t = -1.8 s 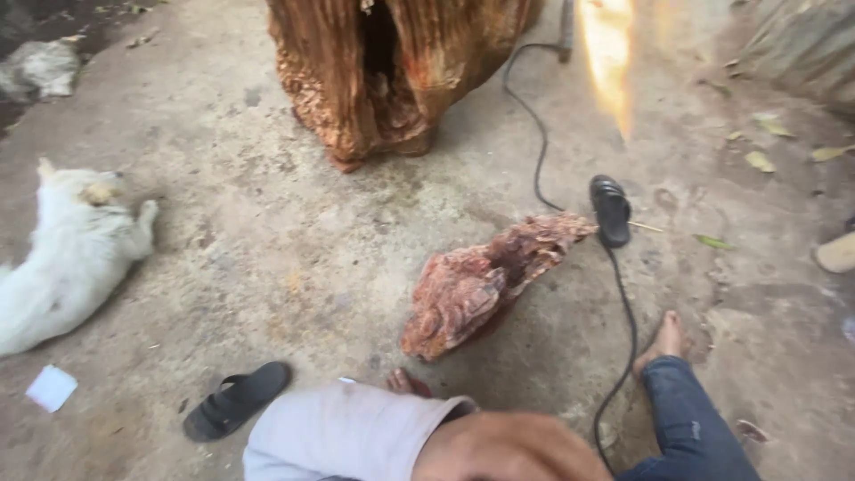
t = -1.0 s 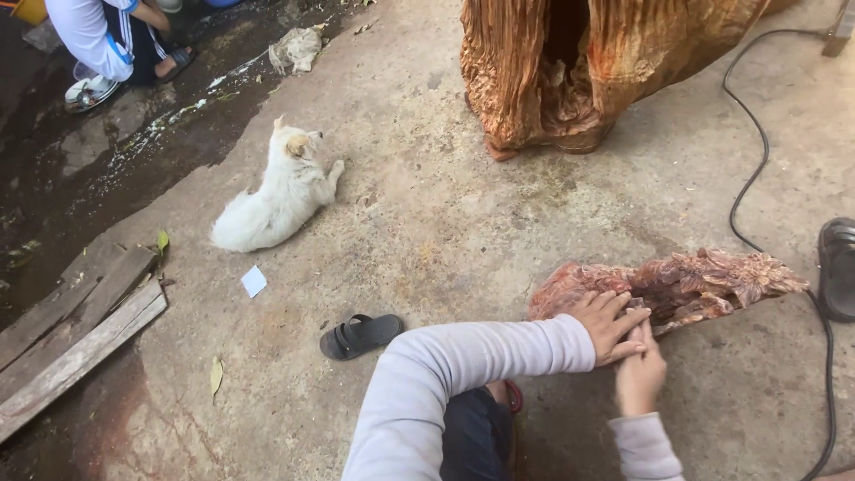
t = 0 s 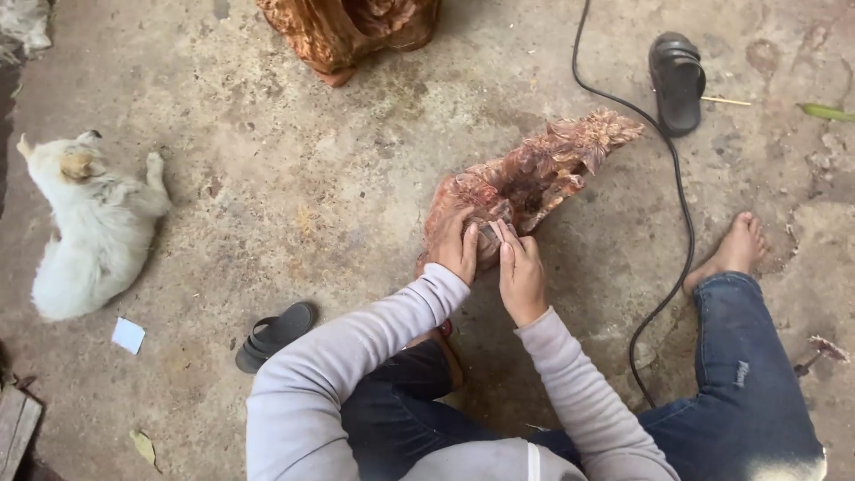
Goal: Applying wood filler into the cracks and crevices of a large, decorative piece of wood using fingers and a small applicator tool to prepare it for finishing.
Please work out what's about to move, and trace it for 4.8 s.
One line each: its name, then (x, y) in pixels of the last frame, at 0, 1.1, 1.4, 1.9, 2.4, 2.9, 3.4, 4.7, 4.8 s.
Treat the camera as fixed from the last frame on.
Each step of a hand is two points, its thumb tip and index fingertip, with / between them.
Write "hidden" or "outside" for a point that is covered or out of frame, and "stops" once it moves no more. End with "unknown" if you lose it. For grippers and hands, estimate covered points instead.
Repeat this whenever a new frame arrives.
carved reddish wood piece: (524, 180) (554, 154) (542, 160) (533, 175) (539, 175) (552, 165) (541, 163) (458, 213) (451, 211)
small flat applicator piece: (497, 227) (502, 206) (501, 220) (502, 208) (508, 207) (508, 224) (515, 215) (500, 199) (499, 199)
right hand: (504, 246)/(497, 221) (503, 225)/(506, 199) (505, 241)/(503, 214) (504, 227)/(506, 200) (506, 228)/(509, 199) (498, 248)/(506, 221) (505, 238)/(511, 218) (501, 211)/(497, 195) (502, 213)/(498, 198)

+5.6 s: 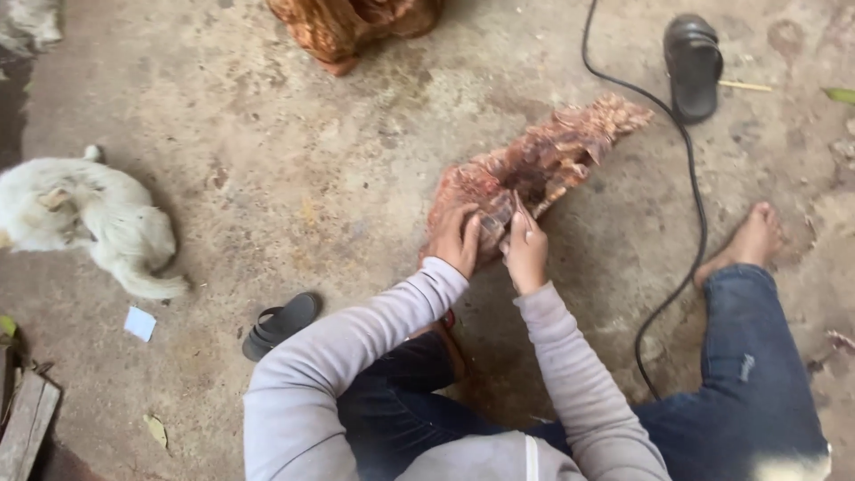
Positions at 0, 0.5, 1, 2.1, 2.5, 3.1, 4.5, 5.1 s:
small flat applicator piece: (517, 202) (513, 206) (508, 220) (506, 240) (508, 232) (493, 262) (535, 254) (523, 252)
right hand: (519, 216)/(516, 196) (511, 227)/(511, 206) (503, 247)/(506, 217) (503, 283)/(506, 240) (500, 273)/(508, 234) (495, 269)/(496, 259) (516, 242)/(515, 236) (512, 241)/(514, 238)

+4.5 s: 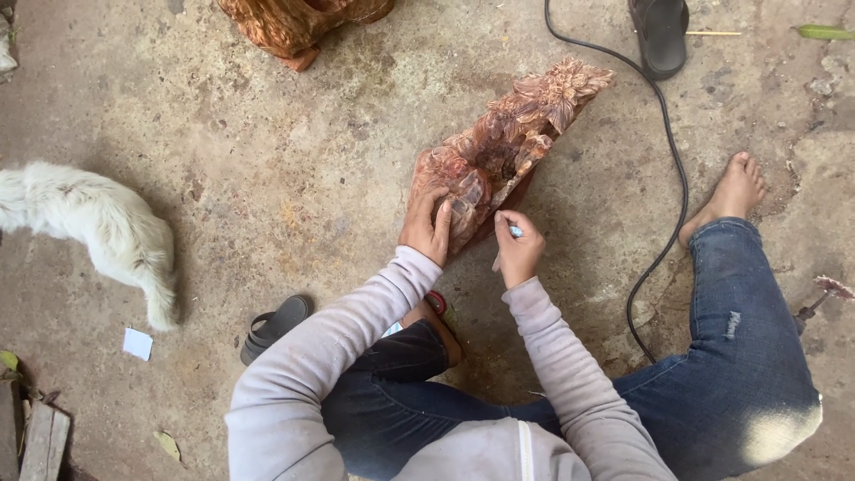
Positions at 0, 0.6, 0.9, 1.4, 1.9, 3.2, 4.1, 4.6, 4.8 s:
carved reddish wood piece: (504, 144) (503, 146) (504, 150) (503, 146) (507, 142) (510, 142) (509, 147) (503, 150) (490, 161)
small flat applicator piece: (514, 231) (504, 230) (511, 238) (496, 226) (485, 217) (485, 229) (475, 247) (471, 250) (469, 252)
left hand: (446, 207)/(446, 193) (446, 206)/(446, 192) (446, 206)/(447, 193) (445, 205)/(445, 189) (442, 203)/(443, 188) (441, 203)/(445, 188) (424, 195)/(443, 185) stops
right hand: (494, 220)/(493, 215) (491, 220)/(493, 216) (527, 221)/(512, 234) (491, 228)/(486, 221) (483, 217)/(482, 215) (474, 224)/(473, 220) (460, 235)/(462, 237) (461, 235)/(462, 243) (456, 240)/(459, 242)

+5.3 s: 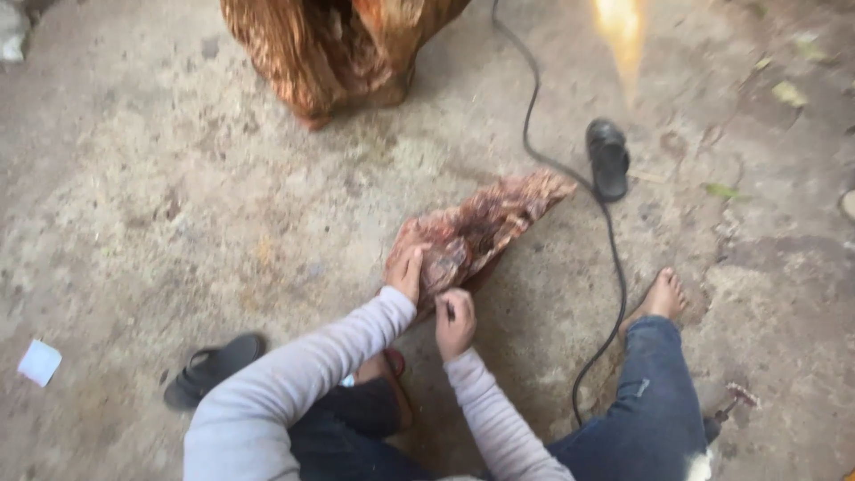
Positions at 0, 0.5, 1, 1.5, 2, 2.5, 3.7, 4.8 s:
small flat applicator piece: (448, 307) (449, 303) (451, 304) (459, 297) (451, 303) (448, 307) (416, 274) (440, 305)
right hand: (438, 294)/(441, 299) (438, 290)/(442, 292) (441, 291)/(445, 294) (448, 285)/(452, 288) (439, 289)/(441, 291) (437, 296)/(439, 298) (416, 273)/(413, 273) (440, 306)/(439, 305)

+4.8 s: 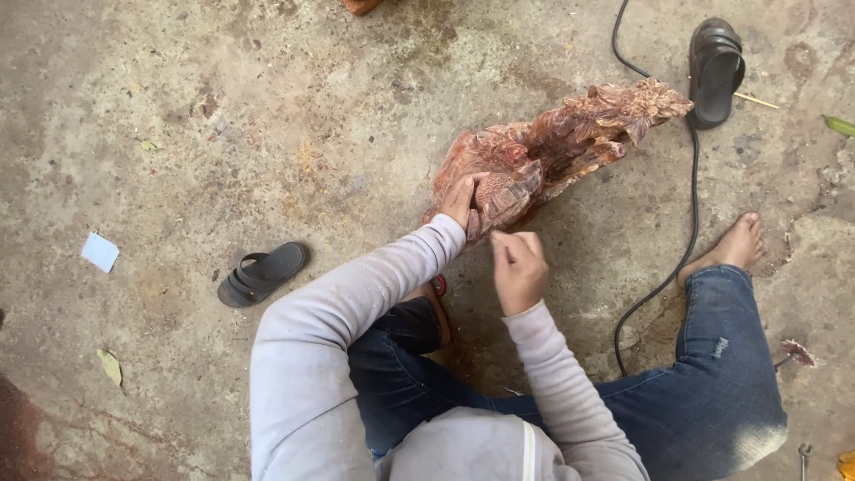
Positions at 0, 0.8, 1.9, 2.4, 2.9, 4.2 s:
small flat applicator piece: (496, 235) (476, 205) hidden (478, 209) hidden (483, 224)
right hand: (494, 237)/(494, 235) (479, 204)/(478, 206) (476, 217)/(478, 222) (477, 211)/(479, 215) (485, 221)/(487, 228) (481, 231)/(484, 237)

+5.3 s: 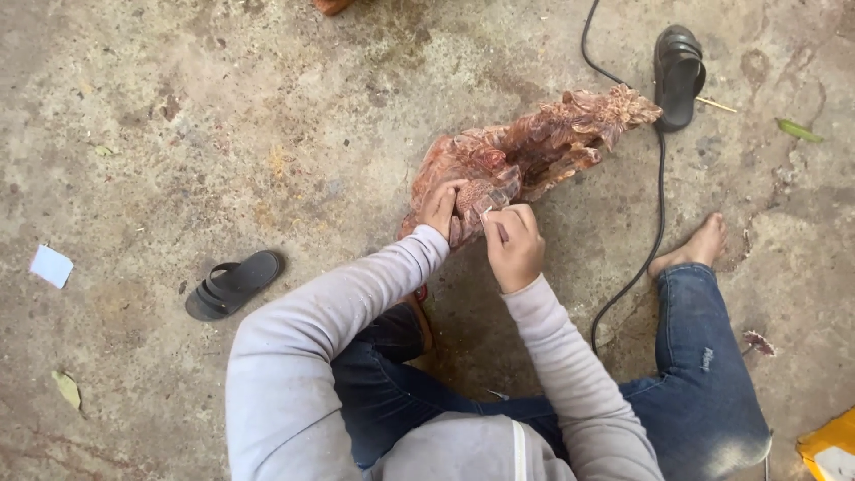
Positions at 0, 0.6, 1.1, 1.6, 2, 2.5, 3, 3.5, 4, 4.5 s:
carved reddish wood piece: (530, 155) (525, 150) (523, 146) (522, 155) (510, 172) (519, 179) (518, 180) (530, 179) (514, 171) (525, 177)
small flat applicator piece: (486, 215) (480, 214) (474, 214) hidden hidden hidden (519, 213) (564, 209) (578, 211) (592, 213)
left hand: (450, 189)/(466, 181) (446, 188)/(462, 178) (444, 187)/(460, 177) (441, 191)/(456, 184) (440, 203)/(453, 194) (449, 201)/(460, 194) (447, 212)/(457, 202) (449, 220)/(452, 202) (437, 222)/(441, 202) (440, 229)/(445, 208)
right hand: (486, 217)/(485, 220) (460, 186)/(468, 188) (475, 212)/(474, 211) (476, 195)/(479, 192) (767, 118)/(772, 88) (655, 275)/(713, 228) (523, 224)/(528, 215) (570, 212)/(582, 194) (663, 259)/(723, 224) (602, 230)/(603, 218)

